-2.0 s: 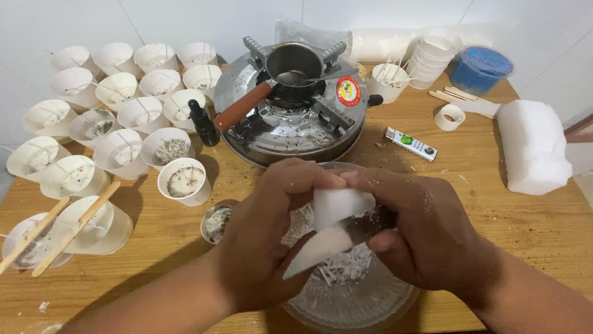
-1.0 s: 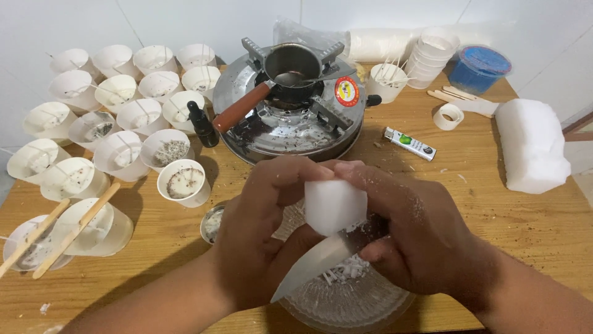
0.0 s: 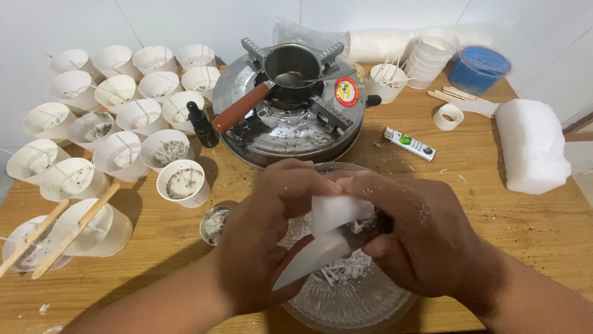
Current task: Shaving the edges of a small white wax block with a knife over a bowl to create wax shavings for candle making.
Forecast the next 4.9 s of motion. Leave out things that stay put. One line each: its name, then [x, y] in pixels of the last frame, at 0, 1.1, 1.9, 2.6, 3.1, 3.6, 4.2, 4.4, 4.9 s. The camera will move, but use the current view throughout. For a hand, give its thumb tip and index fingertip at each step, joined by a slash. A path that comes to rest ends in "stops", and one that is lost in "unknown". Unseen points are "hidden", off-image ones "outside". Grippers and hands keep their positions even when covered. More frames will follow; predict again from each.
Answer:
steel knife: [335, 245] [335, 240] [330, 247] [331, 250] [333, 255] [338, 248] [331, 256] stops
left hand: [338, 244]/[327, 190] [332, 246]/[328, 189] [332, 240]/[322, 190] [321, 231]/[319, 183] [329, 236]/[323, 193] [341, 248]/[330, 198] [328, 238]/[323, 190] stops
right hand: [373, 248]/[350, 183] [375, 240]/[348, 186] [368, 249]/[346, 181] [370, 250]/[342, 177] [371, 254]/[347, 182] [381, 247]/[348, 194] [369, 254]/[337, 183] stops

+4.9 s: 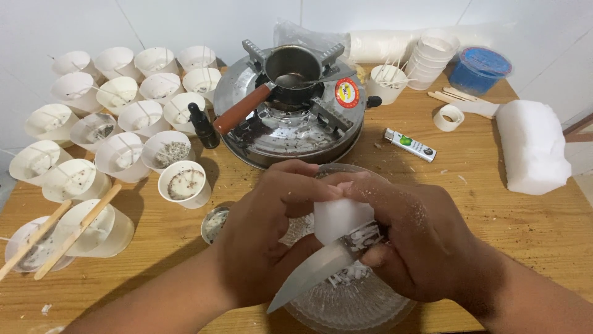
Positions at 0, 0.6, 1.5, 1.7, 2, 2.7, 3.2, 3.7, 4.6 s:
small white wax block: [341, 219] [343, 222] [344, 228] [344, 230] [345, 233] [345, 232] [344, 233] [343, 234] [315, 169]
steel knife: [332, 260] [333, 261] [336, 265] [337, 266] [338, 269] [339, 267] [338, 267] [341, 269] [331, 244]
left hand: [326, 238]/[325, 195] [331, 237]/[329, 198] [333, 241]/[336, 212] [339, 242]/[337, 212] [343, 245]/[335, 219] [345, 247]/[341, 218] [345, 246]/[340, 216] [349, 250]/[344, 222] [319, 191]/[302, 153]
right hand: [375, 257]/[339, 187] [372, 257]/[333, 197] [377, 260]/[349, 202] [377, 262]/[352, 199] [379, 264]/[354, 206] [377, 261]/[352, 206] [377, 264]/[359, 206] [377, 266]/[351, 211] [385, 246]/[339, 180]

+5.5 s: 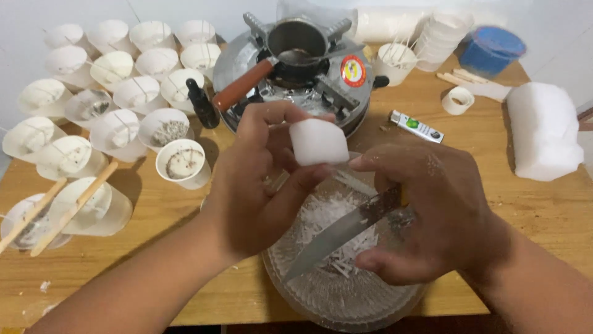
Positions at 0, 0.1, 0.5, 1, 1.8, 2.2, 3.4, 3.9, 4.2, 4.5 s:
small white wax block: [319, 142] [323, 147] [327, 160] [328, 165] [320, 174] [327, 181] [336, 189] [341, 197] [342, 201] [342, 205]
steel knife: [347, 227] [343, 236] [339, 220] [365, 258] [411, 249] [407, 244] [347, 239] [350, 249] [351, 252] [354, 255]
left hand: [328, 168]/[302, 126] [330, 172]/[307, 125] [333, 189]/[314, 138] [319, 190]/[321, 137] [283, 159]/[354, 180] [294, 166]/[354, 184] [320, 205]/[315, 159] [321, 210]/[322, 165] [319, 214]/[320, 169] [323, 217]/[320, 171]
right hand: [359, 259]/[359, 166] [357, 261]/[352, 186] [391, 218]/[343, 174] [390, 259]/[385, 212] [438, 252]/[417, 190] [433, 248]/[413, 191] [381, 240]/[363, 154] [382, 247]/[360, 154] [385, 254]/[359, 158] [388, 257]/[359, 158]

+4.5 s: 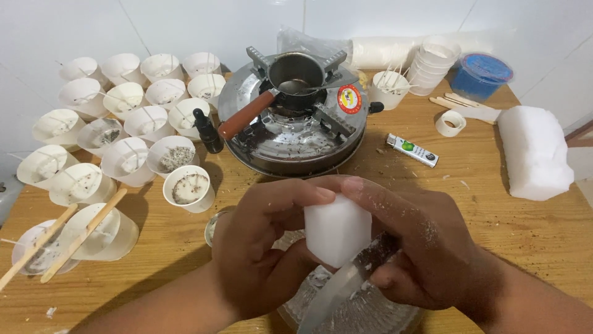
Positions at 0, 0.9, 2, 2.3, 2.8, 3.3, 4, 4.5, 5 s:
small white wax block: [337, 230] [341, 239] [340, 229] [341, 233] [342, 237] [344, 240] [347, 245] [349, 252] [351, 257]
steel knife: [349, 277] [354, 282] [344, 272] [345, 275] [347, 278] [349, 280] [351, 284] [356, 285] [358, 288]
left hand: [320, 242]/[317, 199] [322, 248]/[323, 205] [323, 237]/[324, 196] [327, 242]/[322, 201] [332, 247]/[327, 203] [331, 246]/[331, 208] [340, 253]/[341, 213] [338, 259]/[341, 221] [345, 266]/[347, 228]
right hand: [380, 279]/[352, 186] [380, 282]/[354, 192] [376, 272]/[351, 191] [375, 276]/[349, 192] [374, 280]/[349, 196] [377, 282]/[351, 201] [377, 284]/[354, 210] [382, 289]/[356, 219] [382, 292]/[359, 222]

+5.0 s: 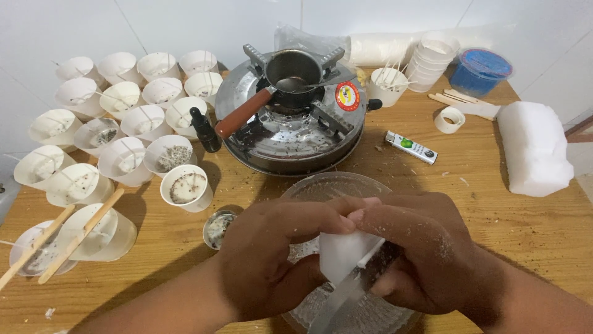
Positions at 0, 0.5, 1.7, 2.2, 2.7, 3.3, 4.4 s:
small white wax block: [347, 255] [349, 258] [349, 260] [348, 265] [334, 197] [332, 192] [308, 173]
steel knife: [355, 287] [356, 288] [358, 289] [360, 285] [340, 265] [362, 243] [375, 246]
left hand: [341, 264]/[343, 226] [344, 265]/[347, 229] [350, 267]/[348, 237] [348, 278]/[358, 243] [328, 215]/[325, 177] [329, 214]/[322, 176] [276, 163]/[338, 178]
right hand: [379, 290]/[355, 220] [380, 290]/[358, 226] [384, 288]/[361, 226] [388, 283]/[365, 238] [371, 271]/[364, 183] [402, 252]/[389, 159] [410, 237]/[385, 154]

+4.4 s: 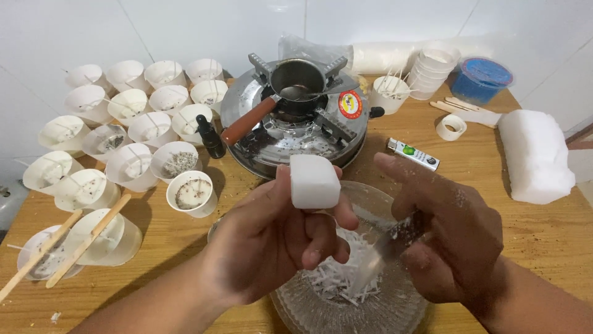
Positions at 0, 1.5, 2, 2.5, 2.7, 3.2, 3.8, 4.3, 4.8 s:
small white wax block: [314, 182] [347, 237] [351, 247] [354, 255] [357, 259] [354, 256] [350, 240] [353, 252] [355, 259]
steel knife: [380, 254] [362, 286] [365, 294] [365, 297] [366, 298] [368, 299] [361, 290] [364, 297] [367, 303]
left hand: [283, 171]/[344, 186] [335, 257]/[328, 209] [341, 257]/[334, 214] [342, 261]/[336, 219] [346, 270]/[341, 223] [340, 257]/[338, 219] [342, 250]/[334, 209] [340, 255]/[338, 219] [345, 261]/[340, 223]
right hand: [415, 245]/[390, 163] [390, 290]/[360, 191] [391, 293]/[355, 200] [386, 283]/[363, 212] [393, 289]/[359, 213] [389, 296]/[359, 213] [389, 287]/[357, 201] [388, 296]/[361, 211] [391, 301]/[363, 215]

